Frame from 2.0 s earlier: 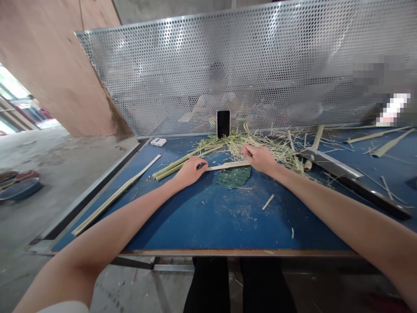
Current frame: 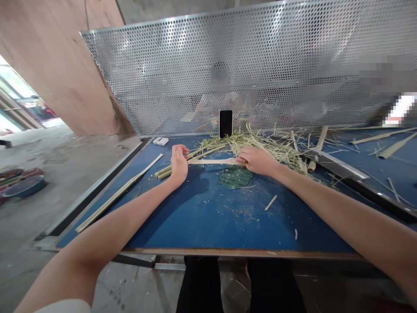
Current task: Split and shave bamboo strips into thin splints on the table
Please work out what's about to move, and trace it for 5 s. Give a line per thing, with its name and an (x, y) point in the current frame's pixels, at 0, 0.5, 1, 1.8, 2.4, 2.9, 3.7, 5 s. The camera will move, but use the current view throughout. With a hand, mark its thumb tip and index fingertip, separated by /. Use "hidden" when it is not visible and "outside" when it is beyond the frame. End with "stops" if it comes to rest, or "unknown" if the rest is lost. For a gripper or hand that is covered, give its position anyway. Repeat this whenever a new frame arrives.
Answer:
flat tapered bamboo strip: (223, 162) (226, 159) (227, 158) (228, 160) (228, 161) (228, 160) (223, 141) (223, 141)
small carving knife: hidden hidden (258, 148) (251, 149) (247, 152) (247, 153) stops
left hand: (179, 147)/(184, 149) (192, 153)/(196, 155) (193, 153)/(196, 155) (204, 155)/(199, 166) (201, 154)/(197, 168) (200, 153)/(196, 166) (195, 145)/(198, 146) unknown
right hand: (242, 159)/(243, 164) (244, 157)/(245, 163) (254, 143)/(251, 148) (244, 147)/(246, 150) (240, 152)/(244, 156) stops

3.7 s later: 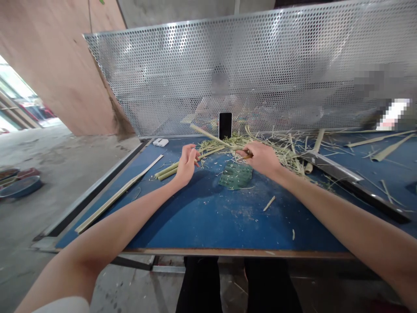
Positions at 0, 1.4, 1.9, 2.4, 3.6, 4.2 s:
flat tapered bamboo strip: (223, 143) (222, 143) (226, 132) (238, 156) (231, 163) (231, 165)
right hand: (237, 151)/(245, 157) (239, 154)/(244, 159) (239, 148)/(246, 156) (242, 143)/(243, 157) (243, 150)/(245, 152) (245, 153)/(243, 152)

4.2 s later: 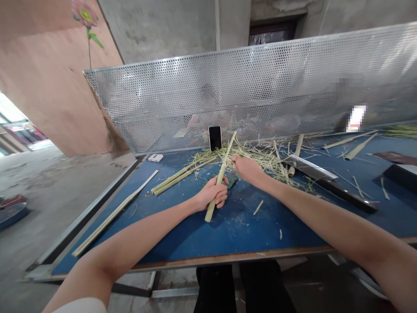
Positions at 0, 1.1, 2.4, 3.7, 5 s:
left hand: (231, 188)/(228, 182) (219, 171)/(223, 178) (221, 173)/(223, 183) (227, 178)/(223, 185) (227, 179)/(223, 185)
right hand: (235, 163)/(234, 162) (227, 164)/(228, 171) (226, 169)/(229, 175) (232, 160)/(237, 168) (230, 161)/(234, 168)

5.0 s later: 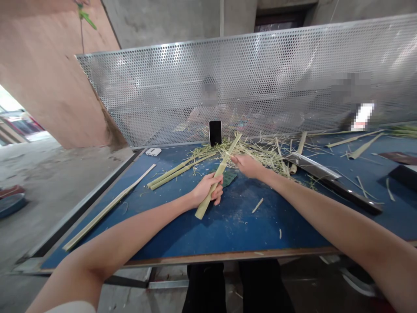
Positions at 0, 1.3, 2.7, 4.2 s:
left hand: (226, 175)/(221, 181) (224, 174)/(221, 180) (224, 185)/(222, 178) (226, 188)/(224, 180)

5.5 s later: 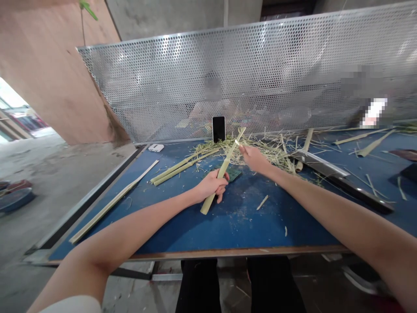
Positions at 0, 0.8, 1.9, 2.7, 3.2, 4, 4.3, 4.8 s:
flat tapered bamboo strip: (223, 170) (223, 169) (233, 173) (222, 169) stops
small carving knife: (238, 145) (232, 154) (229, 160) (230, 159) (232, 158) (237, 147) (231, 158) (230, 158)
left hand: (230, 184)/(228, 177) (230, 184)/(228, 176) (233, 191)/(233, 186) (228, 182)/(226, 176) stops
right hand: (237, 148)/(240, 157) (230, 155)/(234, 163) (227, 164)/(230, 167) (229, 161)/(231, 167) (231, 157)/(232, 165) (236, 149)/(238, 157) (228, 160)/(230, 166) (228, 160)/(231, 168)

